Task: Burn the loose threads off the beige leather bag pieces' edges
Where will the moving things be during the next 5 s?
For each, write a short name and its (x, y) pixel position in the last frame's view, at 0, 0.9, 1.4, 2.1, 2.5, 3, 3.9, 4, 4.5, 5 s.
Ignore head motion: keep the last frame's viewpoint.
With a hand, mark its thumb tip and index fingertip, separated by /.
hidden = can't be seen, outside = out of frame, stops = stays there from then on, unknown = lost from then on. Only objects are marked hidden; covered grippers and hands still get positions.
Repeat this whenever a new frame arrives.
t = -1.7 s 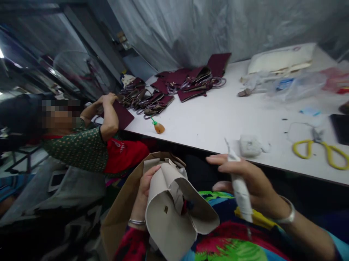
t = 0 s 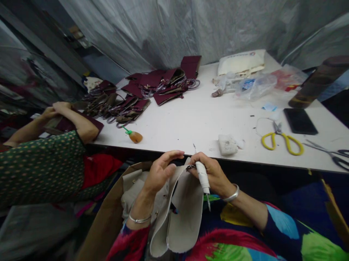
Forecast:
beige leather bag: (177, 210) (184, 209) (157, 186) (222, 191) (225, 188) (224, 192) (226, 196) (227, 196) (226, 189) (222, 189)
white-wrapped thread burning tool: (203, 178) (201, 173) (271, 156) (264, 154) (260, 154) (251, 150) (254, 153) (252, 153) (265, 156) (261, 149)
left hand: (180, 165)/(180, 153) (190, 168)/(190, 166) (169, 146)/(167, 151) (227, 168)/(225, 171) (224, 166)/(224, 169) (224, 166)/(224, 169) (228, 169)/(228, 172) (229, 170)/(229, 173) (225, 166)/(223, 168) (221, 164)/(219, 167)
right hand: (190, 170)/(191, 169) (190, 167)/(193, 162) (251, 147)/(241, 151) (242, 147)/(242, 147) (238, 147)/(239, 146) (233, 146)/(234, 146) (236, 154)/(236, 161) (235, 153)/(237, 160) (245, 151)/(242, 157) (239, 144)/(239, 146)

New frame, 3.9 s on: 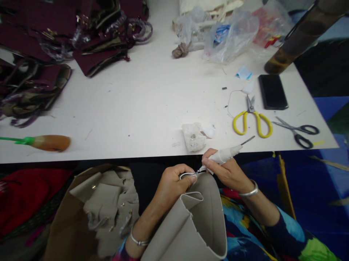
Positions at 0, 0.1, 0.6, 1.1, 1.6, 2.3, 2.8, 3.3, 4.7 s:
beige leather bag: (191, 222) (192, 222) (191, 212) (186, 211) (178, 215) (174, 220) (175, 222) (178, 227) outside
white-wrapped thread burning tool: (225, 155) (223, 156) (238, 160) (234, 152) (214, 153) (213, 156) (210, 159) (226, 197) (206, 210)
left hand: (195, 178)/(195, 179) (196, 178)/(195, 180) (190, 174)/(188, 176) (185, 172)/(184, 173) (183, 171)/(180, 172) (182, 173)/(179, 173) (183, 174)/(180, 173) (183, 176)/(180, 177) (185, 208)/(183, 195)
right hand: (203, 160)/(204, 167) (202, 160)/(204, 167) (214, 154)/(210, 160) (207, 145)/(207, 146) (194, 150)/(199, 148) (192, 162)/(192, 167) (188, 163)/(188, 166) (198, 197)/(189, 191) (186, 208)/(184, 206)

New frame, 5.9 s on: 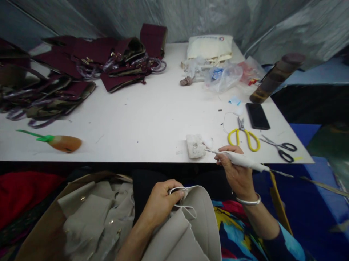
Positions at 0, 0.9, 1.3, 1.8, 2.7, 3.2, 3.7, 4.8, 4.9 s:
beige leather bag: (188, 228) (187, 215) (183, 225) (184, 229) (187, 214) (188, 216) (185, 239) outside (173, 257)
white-wrapped thread burning tool: (244, 161) (223, 152) (229, 159) (214, 169) (220, 180) (204, 194) (203, 195) (189, 193) (191, 191)
left hand: (185, 192)/(185, 195) (184, 185)/(185, 189) (183, 187)/(185, 189) (185, 188)/(187, 190) (184, 189)/(183, 194) (185, 187)/(183, 192) (184, 191)/(183, 194) outside/(190, 249) outside
right hand: (219, 154)/(219, 151) (205, 149)/(205, 150) (208, 152)/(208, 150) (196, 174)/(194, 176) (198, 178)/(197, 186) (186, 189)/(184, 185) (184, 193)/(186, 188) (179, 191)/(176, 186) (182, 189)/(179, 185)

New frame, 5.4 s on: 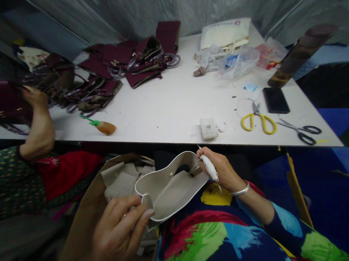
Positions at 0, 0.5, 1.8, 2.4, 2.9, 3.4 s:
beige leather bag: (170, 188) (172, 199) hidden (180, 218) (181, 211) (194, 205)
white-wrapped thread burning tool: (209, 168) (212, 172) (238, 175) (215, 180) (222, 176) (224, 175)
left hand: (146, 209)/(149, 209) (160, 249)/(161, 232) unknown
right hand: (200, 165)/(198, 161) (199, 164)/(198, 164) (208, 164)/(213, 162) (195, 180)/(196, 169) (196, 173)/(200, 169) (201, 164)/(203, 162)

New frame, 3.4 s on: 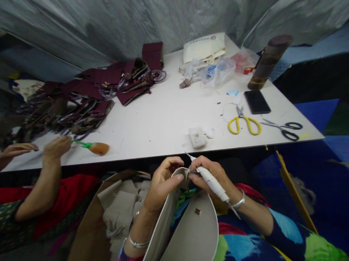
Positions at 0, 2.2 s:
white-wrapped thread burning tool: (213, 184) (285, 179)
right hand: (191, 175)/(192, 174) (259, 157)/(252, 156)

